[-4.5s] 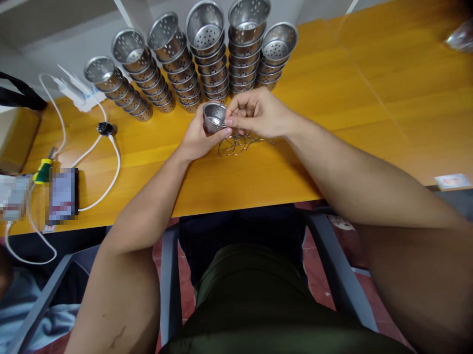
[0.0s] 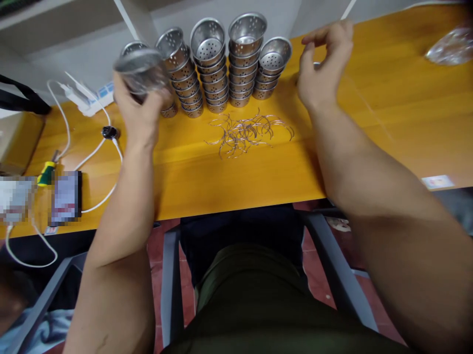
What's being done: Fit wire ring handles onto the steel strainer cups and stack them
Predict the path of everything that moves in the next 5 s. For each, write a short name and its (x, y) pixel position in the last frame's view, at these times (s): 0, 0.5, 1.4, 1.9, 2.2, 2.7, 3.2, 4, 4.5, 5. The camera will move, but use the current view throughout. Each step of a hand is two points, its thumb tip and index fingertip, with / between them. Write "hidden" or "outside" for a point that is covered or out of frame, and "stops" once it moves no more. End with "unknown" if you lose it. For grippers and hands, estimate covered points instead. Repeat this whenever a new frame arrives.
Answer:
perforated steel strainer cup: (163, 104) (190, 115) (188, 116) (194, 111) (200, 118) (212, 130) (210, 126) (215, 129) (218, 128) (218, 131)
perforated steel strainer cup: (168, 118) (193, 132) (194, 138) (193, 136) (191, 135) (188, 131) stops
curved wire ring handle: hidden hidden (237, 129) (241, 118) (240, 117) (229, 108) (229, 103) (226, 114) (222, 118) (220, 125)
right hand: (306, 54)/(303, 49) (245, 127)/(241, 125) (245, 128)/(241, 125) (238, 119)/(239, 118) (233, 112)/(236, 112) (232, 101)/(230, 97) (227, 106)/(231, 103) (219, 116)/(230, 115) (213, 119)/(219, 117) (213, 116)/(220, 124)

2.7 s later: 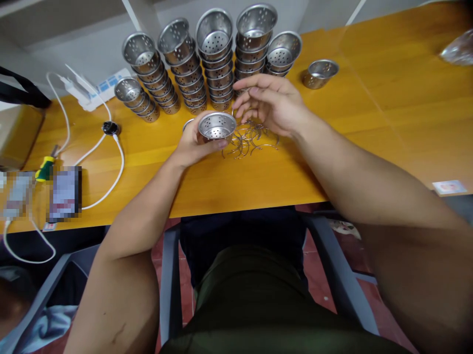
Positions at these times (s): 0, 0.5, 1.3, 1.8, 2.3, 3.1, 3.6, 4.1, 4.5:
perforated steel strainer cup: (217, 128) (214, 123) (219, 126) (223, 126) (223, 129) (215, 126) (210, 120) (210, 117) (365, 4)
curved wire ring handle: (234, 104) (234, 100) (230, 111) (226, 115) (224, 122) (219, 127) (219, 118) (214, 117) hidden
left hand: (223, 153)/(223, 118) (225, 142)/(220, 115) (227, 150)/(221, 113) (234, 153)/(223, 110) (231, 147)/(226, 115) (228, 146)/(220, 113) (221, 137)/(210, 105) (220, 141)/(208, 98) (202, 119)/(186, 87)
right hand: (239, 97)/(236, 93) (233, 102)/(236, 100) (224, 113)/(235, 113) (217, 116)/(224, 114) (217, 113)/(225, 122) (221, 142)/(227, 129) (221, 127)/(223, 110) (223, 131)/(217, 127) outside/(368, 2)

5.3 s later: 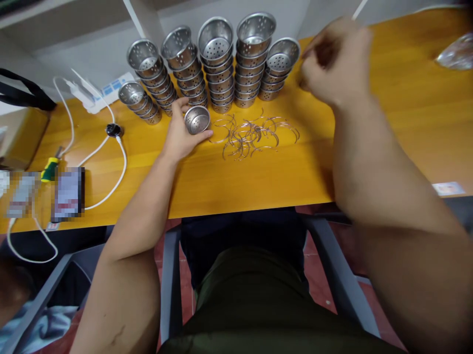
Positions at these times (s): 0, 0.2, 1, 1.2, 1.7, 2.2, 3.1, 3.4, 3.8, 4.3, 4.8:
perforated steel strainer cup: (325, 54) (326, 65) stops
perforated steel strainer cup: (197, 121) (204, 122) (209, 125) (209, 125) (210, 121) (206, 122) (219, 131) (221, 132) (222, 131) (216, 128) (216, 131)
curved wire ring handle: hidden hidden hidden (244, 127) (246, 119) (239, 115) (226, 120) (226, 120) (224, 122) (221, 127) (220, 131)
left hand: (213, 135)/(189, 101) (218, 141)/(201, 108) (218, 143)/(208, 112) (217, 143)/(208, 113) (221, 139)/(204, 110) (221, 140)/(203, 110) (234, 149)/(220, 118) (237, 151)/(221, 119) (236, 155)/(220, 119) (225, 142)/(219, 122) (226, 150)/(217, 121)
right hand: (307, 64)/(295, 61) (251, 131)/(243, 130) (249, 128)/(245, 131) (250, 130)/(245, 132) (244, 123)/(247, 120) (231, 124)/(238, 119) (217, 121)/(220, 122) (218, 120)/(221, 122) (219, 123)/(220, 122) (217, 134)/(225, 128) (219, 143)/(226, 133)

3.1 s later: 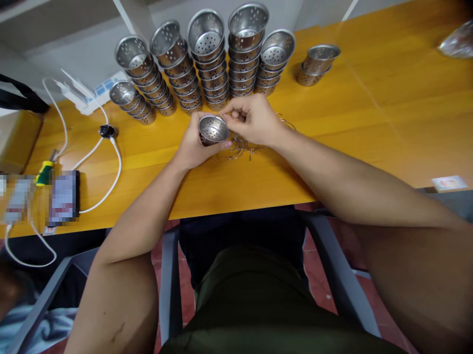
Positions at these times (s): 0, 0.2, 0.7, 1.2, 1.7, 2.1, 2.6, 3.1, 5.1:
perforated steel strainer cup: (213, 131) (215, 131) (216, 130) (209, 128) (209, 130) (209, 127) (231, 64) (327, 43) (326, 44)
curved wire ring handle: (221, 118) (220, 118) (219, 120) (214, 126) (214, 130) (216, 125) hidden hidden hidden
left hand: (230, 148)/(215, 117) (233, 150)/(216, 117) (232, 154)/(215, 118) (220, 141)/(214, 121) (221, 149)/(212, 120) (219, 145)/(208, 114) (219, 142)/(205, 105) (215, 136)/(205, 107) unknown
right hand: (211, 120)/(215, 121) (212, 119)/(216, 121) (214, 122)/(214, 121) (211, 134)/(219, 127) (213, 143)/(220, 132) (215, 135)/(217, 123) (230, 106)/(242, 86) (293, 57)/(293, 62) (246, 118)/(246, 118)

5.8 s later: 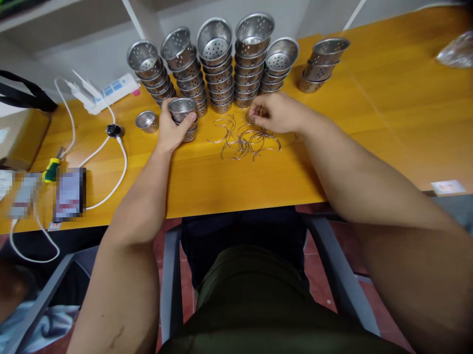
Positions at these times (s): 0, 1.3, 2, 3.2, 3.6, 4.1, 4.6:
perforated steel strainer cup: (182, 110) (208, 121) (221, 130) (215, 127) (215, 128) (212, 123) (272, 83)
curved wire ring handle: (250, 118) (231, 104) (226, 119) (220, 128) (220, 131) (216, 124) hidden
left hand: (194, 118)/(178, 103) (211, 143)/(206, 104) (228, 155)/(222, 118) (227, 150)/(221, 116) (227, 149)/(220, 115) (222, 143)/(213, 108) (212, 132)/(208, 100)
right hand: (250, 122)/(251, 120) (224, 106)/(235, 106) (217, 120)/(226, 120) (223, 138)/(229, 129) (222, 142)/(227, 132) (218, 142)/(217, 129) unknown

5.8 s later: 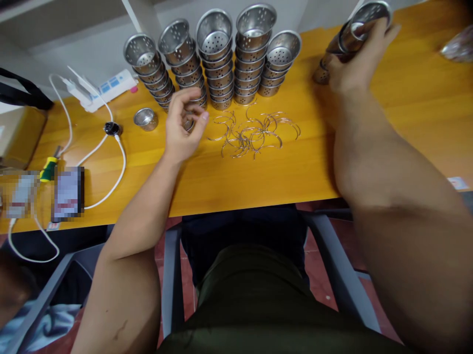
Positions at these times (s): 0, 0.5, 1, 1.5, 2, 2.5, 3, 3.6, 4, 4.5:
perforated steel strainer cup: (186, 120) (186, 120) (182, 116) (189, 116) (189, 119) (188, 115) (187, 116) (187, 109) (195, 115) (216, 123)
curved wire ring handle: hidden hidden hidden (227, 137) (240, 114) (240, 102) (235, 106) (240, 99) (237, 100) (225, 110)
left hand: (201, 119)/(195, 91) (145, 94)/(131, 86) (194, 120)/(177, 105) (205, 123)/(185, 108) (203, 128)/(188, 112) (206, 119)/(187, 104) (206, 129)/(186, 106) (206, 121)/(181, 95) (218, 132)/(193, 101) (233, 139)/(210, 109)

